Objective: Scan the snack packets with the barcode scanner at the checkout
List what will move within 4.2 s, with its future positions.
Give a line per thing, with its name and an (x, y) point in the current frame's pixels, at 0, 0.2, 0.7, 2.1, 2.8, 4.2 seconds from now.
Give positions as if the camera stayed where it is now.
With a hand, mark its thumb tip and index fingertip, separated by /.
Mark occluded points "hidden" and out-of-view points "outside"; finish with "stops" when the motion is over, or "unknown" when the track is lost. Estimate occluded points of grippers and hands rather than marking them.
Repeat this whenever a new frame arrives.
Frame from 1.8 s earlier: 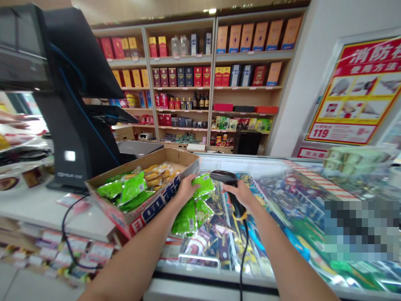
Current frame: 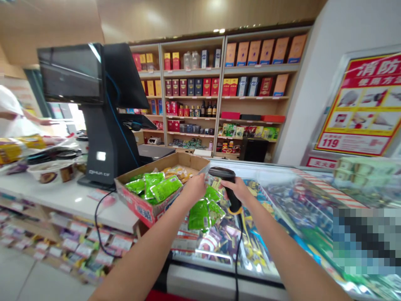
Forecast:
black and yellow barcode scanner: (227, 182) (238, 186) (240, 188) (239, 189) (219, 179) (242, 189)
green snack packet: (212, 196) (212, 196) (216, 198) (211, 176) (159, 181) (159, 181)
left hand: (204, 186)/(206, 179) (215, 194)/(209, 188) (217, 198)/(215, 186) (205, 172)/(204, 170) (199, 194)/(197, 190) unknown
right hand: (220, 182)/(221, 186) (232, 184)/(232, 188) (233, 186)/(233, 190) (232, 187)/(232, 191) (211, 180)/(211, 185) (235, 187)/(236, 191)

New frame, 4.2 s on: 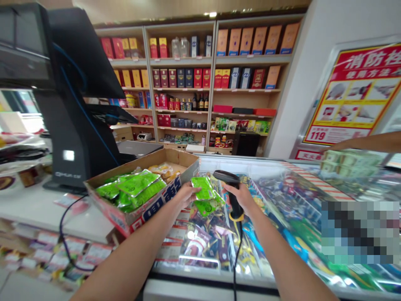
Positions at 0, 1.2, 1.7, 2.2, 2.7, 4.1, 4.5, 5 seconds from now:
black and yellow barcode scanner: (231, 187) (228, 186) (197, 175) (232, 184) (234, 189) (232, 192) (230, 192) (193, 177)
green snack packet: hidden (193, 173) (117, 181) stops
green snack packet: hidden (206, 204) (206, 204) (206, 204) (213, 196) (204, 186) (204, 183) (142, 181)
right hand: (223, 185)/(225, 189) (219, 185)/(220, 191) (187, 177)/(189, 180) (223, 183)/(224, 189) (226, 187)/(227, 192) (224, 197)/(227, 201) (222, 195)/(224, 196) (183, 180)/(185, 185)

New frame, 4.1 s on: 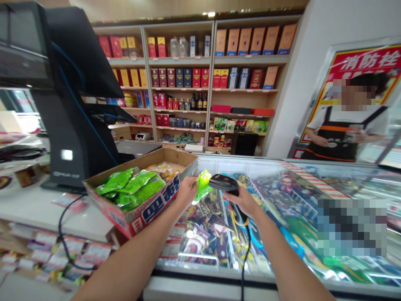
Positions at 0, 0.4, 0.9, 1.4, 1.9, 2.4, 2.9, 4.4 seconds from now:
black and yellow barcode scanner: (230, 190) (228, 190) (192, 176) (222, 180) (231, 189) (231, 187) (233, 190) (189, 177)
green snack packet: (202, 185) (203, 182) (141, 180) (134, 178) (134, 178) (134, 178) (134, 178) hidden
green snack packet: hidden hidden hidden (202, 186) (204, 184) (219, 200) (204, 194) (138, 180)
left hand: (200, 184)/(199, 185) (198, 182)/(201, 183) (134, 160)/(137, 155) (197, 179)/(196, 176) (205, 190)/(200, 190) (216, 205)/(215, 195) (197, 187)/(196, 186) (137, 165)/(135, 156)
right hand: (222, 195)/(225, 199) (221, 193)/(222, 194) (182, 178)/(184, 184) (214, 180)/(215, 183) (222, 188)/(224, 190) (223, 186)/(225, 192) (224, 191)/(227, 192) (179, 175)/(182, 182)

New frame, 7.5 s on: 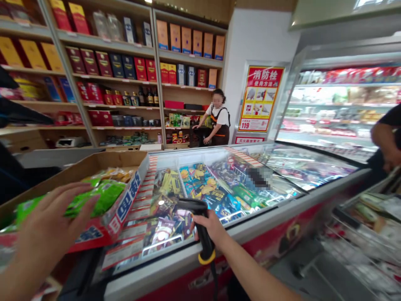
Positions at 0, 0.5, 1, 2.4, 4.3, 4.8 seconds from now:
black and yellow barcode scanner: (199, 217) (186, 176) (189, 183) (187, 172) (188, 182) (209, 168)
green snack packet: (94, 197) (94, 197) hidden (146, 171) hidden (181, 170)
right hand: (192, 214)/(191, 219) (182, 176)/(180, 177) (185, 180)/(182, 183) (181, 174)/(184, 173) (182, 187)/(185, 188) (204, 168)/(204, 169)

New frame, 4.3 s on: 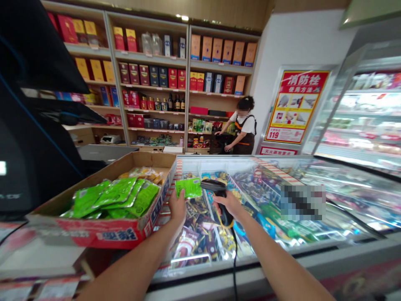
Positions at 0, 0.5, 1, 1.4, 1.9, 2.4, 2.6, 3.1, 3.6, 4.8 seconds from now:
black and yellow barcode scanner: (219, 194) (242, 181) (241, 182) (228, 187) (194, 189) (220, 184) (213, 188) (213, 188) (243, 180) (205, 186)
green snack packet: (117, 191) (117, 191) (117, 191) (117, 191) (127, 177) (186, 178) (186, 181) (186, 182) (219, 189) (232, 196)
green snack packet: hidden (217, 181) (228, 186) (228, 189) (228, 189) (228, 189) (228, 189) (228, 189) hidden hidden
right hand: (212, 198)/(215, 200) (237, 180)/(236, 181) (236, 179)/(236, 182) (222, 186)/(221, 187) (186, 194)/(189, 201) (213, 188)/(214, 190) (207, 193)/(212, 197) (207, 193)/(213, 200) (235, 179)/(238, 183) (197, 188)/(199, 190)

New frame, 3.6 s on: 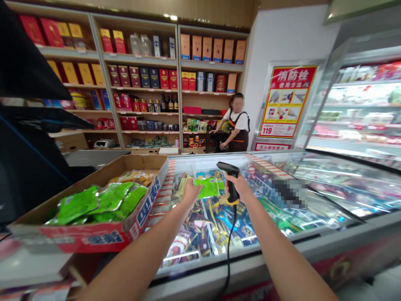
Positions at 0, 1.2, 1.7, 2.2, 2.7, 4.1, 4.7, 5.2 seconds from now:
black and yellow barcode scanner: (231, 177) (193, 185) (197, 188) (204, 182) (202, 185) (237, 184) (218, 187) (197, 190)
green snack packet: (131, 200) (131, 200) (131, 200) (131, 200) (131, 200) (131, 200) (131, 200) (124, 192)
green snack packet: (113, 197) (114, 195) (119, 178) (176, 179) (170, 186) hidden (205, 198) (205, 198)
left hand: (205, 184)/(201, 182) (122, 201)/(109, 196) (119, 187)/(115, 176) (174, 179)/(174, 176) (168, 182)/(167, 182) unknown
right hand: (222, 177)/(226, 180) (184, 187)/(187, 190) (190, 190)/(193, 192) (198, 185)/(198, 185) (195, 190)/(198, 192) (229, 184)/(233, 189) (210, 188)/(214, 192) (189, 193)/(191, 193)

